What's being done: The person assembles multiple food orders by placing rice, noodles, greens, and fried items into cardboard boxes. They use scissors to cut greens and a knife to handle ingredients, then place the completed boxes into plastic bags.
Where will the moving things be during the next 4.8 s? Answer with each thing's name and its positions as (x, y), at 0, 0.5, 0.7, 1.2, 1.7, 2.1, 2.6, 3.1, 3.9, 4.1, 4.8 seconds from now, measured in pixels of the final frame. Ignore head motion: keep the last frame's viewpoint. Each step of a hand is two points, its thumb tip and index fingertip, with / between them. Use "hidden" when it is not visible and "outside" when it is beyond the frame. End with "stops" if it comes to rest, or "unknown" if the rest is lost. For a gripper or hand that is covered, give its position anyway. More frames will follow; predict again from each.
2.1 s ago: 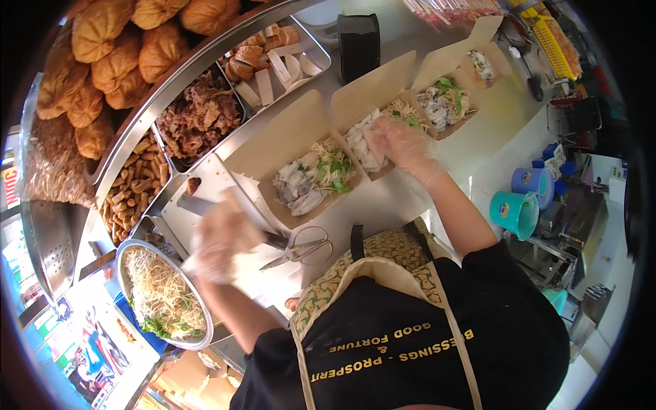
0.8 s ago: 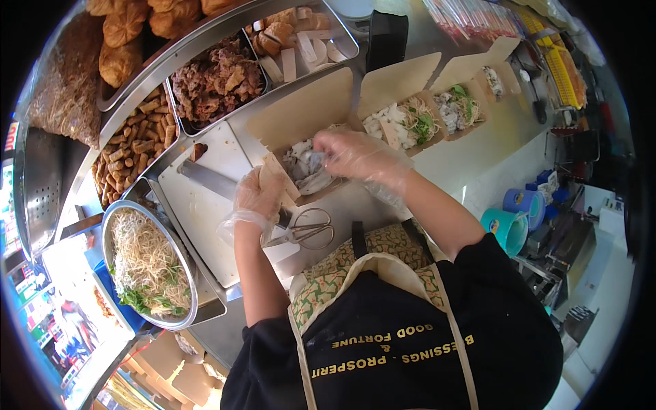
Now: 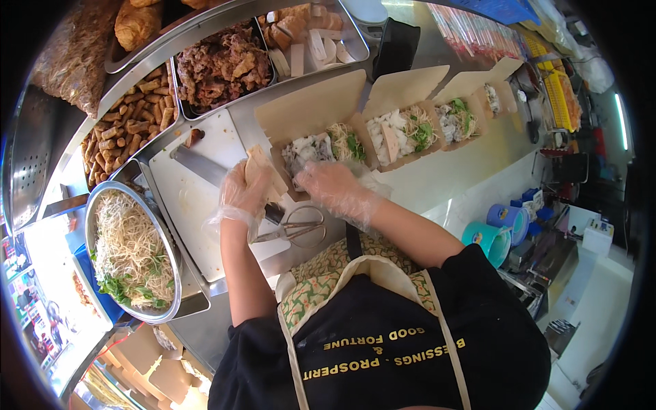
pale sausage slice: (266, 170) (290, 169) (304, 157) (306, 157) stops
pale sausage slice: hidden hidden hidden hidden (394, 165) (435, 121) (449, 121) stops
brown-edged sausage slice: hidden hidden hidden hidden hidden hidden hidden hidden (393, 151) (462, 116) (456, 122)
brown-edged sausage slice: hidden hidden hidden hidden hidden (289, 19) (256, 146) (318, 169) (331, 170) (326, 162) (325, 158)
left hand: (268, 167)/(263, 172) (291, 168)/(284, 169) (307, 163)/(294, 166) (323, 159)/(314, 150) (279, 29)/(286, 20) (279, 32)/(278, 14) (248, 171)/(245, 135) (317, 171)/(316, 167) (331, 177)/(326, 166) (315, 162)/(310, 150) (162, 119)/(154, 123)
right hand: (312, 188)/(306, 180) (327, 156)/(330, 148) (323, 158)/(324, 156) (327, 181)/(320, 161) (407, 169)/(392, 154) (442, 125)/(442, 114) (379, 170)/(373, 147) (402, 141)/(403, 128) (400, 161)/(395, 147) (460, 119)/(458, 116) (474, 136)/(476, 133)

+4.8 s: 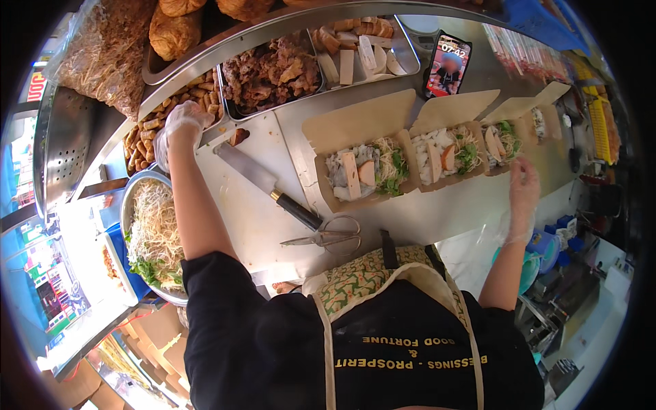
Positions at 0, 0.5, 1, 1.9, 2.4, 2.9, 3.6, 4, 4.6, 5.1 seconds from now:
handful of small fried spring rolls: hidden (195, 104) (290, 164) (379, 164) stops
left hand: (206, 114)/(198, 117) (211, 100)/(197, 103) (303, 169)/(299, 159) (381, 158)/(369, 159) (425, 178)/(421, 158) (375, 184)/(377, 175) (318, 191)/(319, 181) (290, 204)/(293, 194) (279, 237)/(278, 226) (306, 239)/(307, 227)
right hand: (516, 162)/(518, 159) (498, 177)/(499, 172) (360, 207)/(355, 192) (429, 182)/(434, 164) (460, 177)/(462, 161) (509, 132)/(516, 144) (112, 20)/outside outside unknown

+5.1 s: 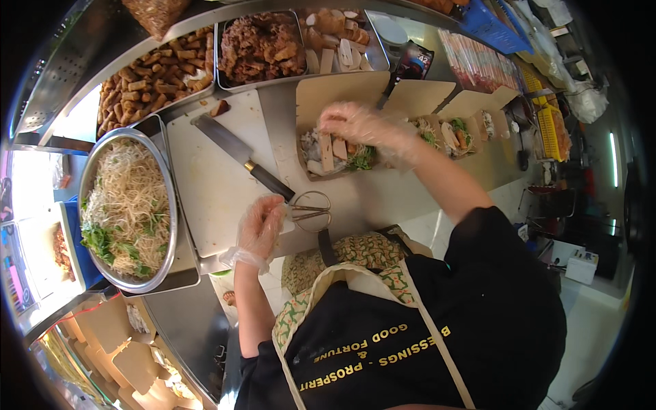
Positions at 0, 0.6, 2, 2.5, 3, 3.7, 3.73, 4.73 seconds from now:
cardboard takeaway box: (338, 149) (338, 149) (338, 149) (338, 149) (338, 149) (325, 137) (325, 139) (353, 131)
cardboard takeaway box: (420, 131) (420, 131) (420, 131) (420, 131) (420, 131) (420, 131) (420, 131) (441, 129)
cardboard takeaway box: (457, 135) (457, 135) (457, 135) (457, 135) (457, 135) (457, 135) (457, 135) (474, 129)
cardboard takeaway box: (490, 125) (490, 125) (490, 125) hidden hidden (491, 124) (489, 124) (464, 173)
pinch of fried shallots: (330, 123) (330, 147) stops
pinch of fried shallots: hidden hidden hidden hidden (445, 17) (501, 134) stops
left hand: (279, 210)/(280, 200) (278, 173)/(276, 156) (242, 174)/(240, 175) (225, 207)/(224, 208) (94, 241)/(88, 238) (361, 143)/(340, 126) (361, 143)/(340, 127) (392, 129)/(381, 116)
right hand: (321, 125)/(323, 127) (375, 120)/(371, 119) (428, 37)/(419, 25) unknown

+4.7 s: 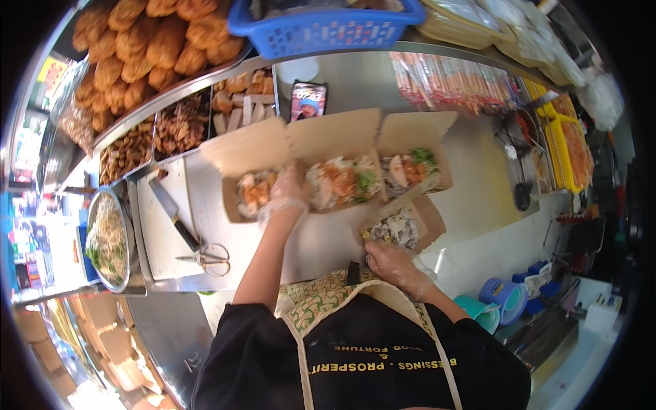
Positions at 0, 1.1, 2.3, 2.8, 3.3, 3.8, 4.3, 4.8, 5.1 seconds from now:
metal scissors: (207, 259) (196, 260) (192, 264) (217, 262) (332, 247) (297, 256) (337, 253) (342, 223) (348, 230)
cardboard takeaway box: (261, 188) (289, 169) stops
cardboard takeaway box: (342, 178) (363, 169) stops
cardboard takeaway box: (412, 168) (435, 164) stops
cardboard takeaway box: (400, 227) (252, 234) (252, 234) (252, 234) (259, 231) stops
handful of bean sprouts and herbs: hidden hidden (89, 234) (72, 240) (249, 229) (277, 226) (271, 228) stops
left hand: (302, 181)/(296, 167) (91, 261)/(83, 254) (98, 234)/(95, 225) (67, 243)/(69, 234) (250, 230)/(244, 210) (270, 246)/(268, 205) (255, 232)/(256, 218) (195, 146)/(197, 137) (246, 122)/(249, 119)
right hand: (371, 257)/(369, 249) (207, 265)/(201, 245) (199, 275)/(193, 254) (215, 278)/(222, 273) (318, 262)/(320, 255) (294, 266)/(297, 275) (326, 266)/(340, 257) (351, 243)/(357, 218) (321, 251)/(327, 228)

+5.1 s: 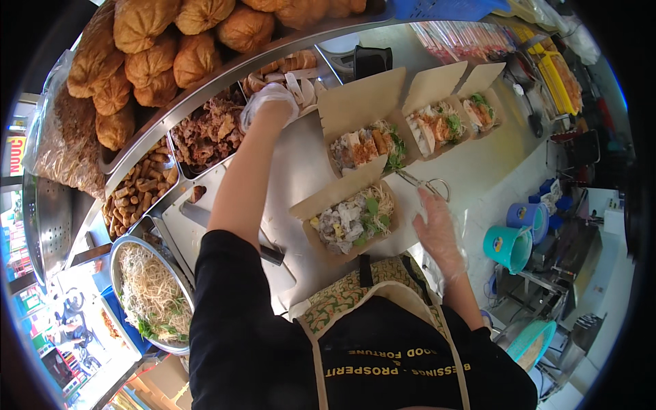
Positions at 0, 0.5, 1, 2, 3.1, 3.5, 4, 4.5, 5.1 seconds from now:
bunch of pale sausage slices: (299, 90) (299, 91) (295, 93) (243, 179) (337, 234) stops
pair of brown-edged sausage slices: hidden hidden hidden hidden (259, 88) (265, 72) (350, 205) (358, 212) (364, 217)
left hand: (281, 106)/(280, 102) (301, 89)/(294, 85) (292, 100)/(282, 99) (243, 177)/(240, 158) (264, 148)/(261, 145) (263, 81)/(261, 76) (332, 210)/(318, 186) (361, 215)/(356, 204) (162, 177)/(163, 167)
right hand: (421, 215)/(422, 190) (424, 209)/(422, 189) (420, 211)/(418, 193) (353, 244)/(345, 227) (368, 227)/(376, 228) (374, 232)/(377, 232) (365, 223)/(361, 188) (364, 232)/(373, 203) (389, 230)/(389, 214)

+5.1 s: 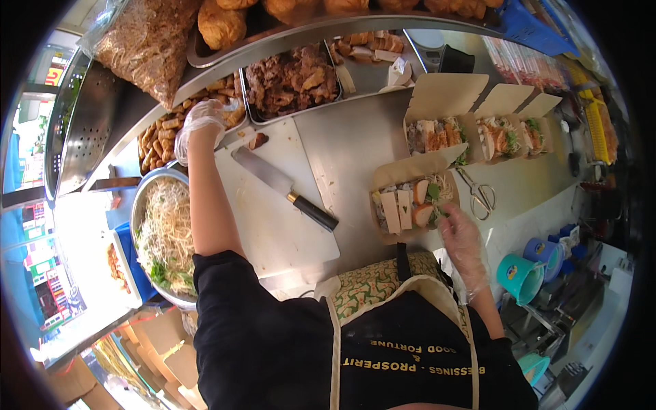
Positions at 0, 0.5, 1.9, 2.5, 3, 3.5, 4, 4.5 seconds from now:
cardboard takeaway box: (413, 203) (413, 203) (413, 203) (413, 203) (413, 203) (413, 203) (409, 205) (420, 216)
small fried spring roll: hidden (242, 129) (436, 208) (436, 208) (436, 208) (436, 208) hidden hidden
pinch of fried shallots: hidden hidden hidden hidden outside (361, 151) (407, 196) hidden
left hand: (219, 119)/(222, 110) (241, 149)/(236, 149) (373, 211)/(372, 197) (318, 199)/(313, 186) (282, 226)/(275, 214) (338, 254)/(334, 245) (385, 212)/(373, 213) (388, 196)/(373, 178)
right hand: (442, 220)/(445, 205) (407, 230)/(404, 215) (159, 2)/outside outside outside (357, 163)/(369, 148) (414, 186)/(407, 177) (408, 205)/(389, 191)

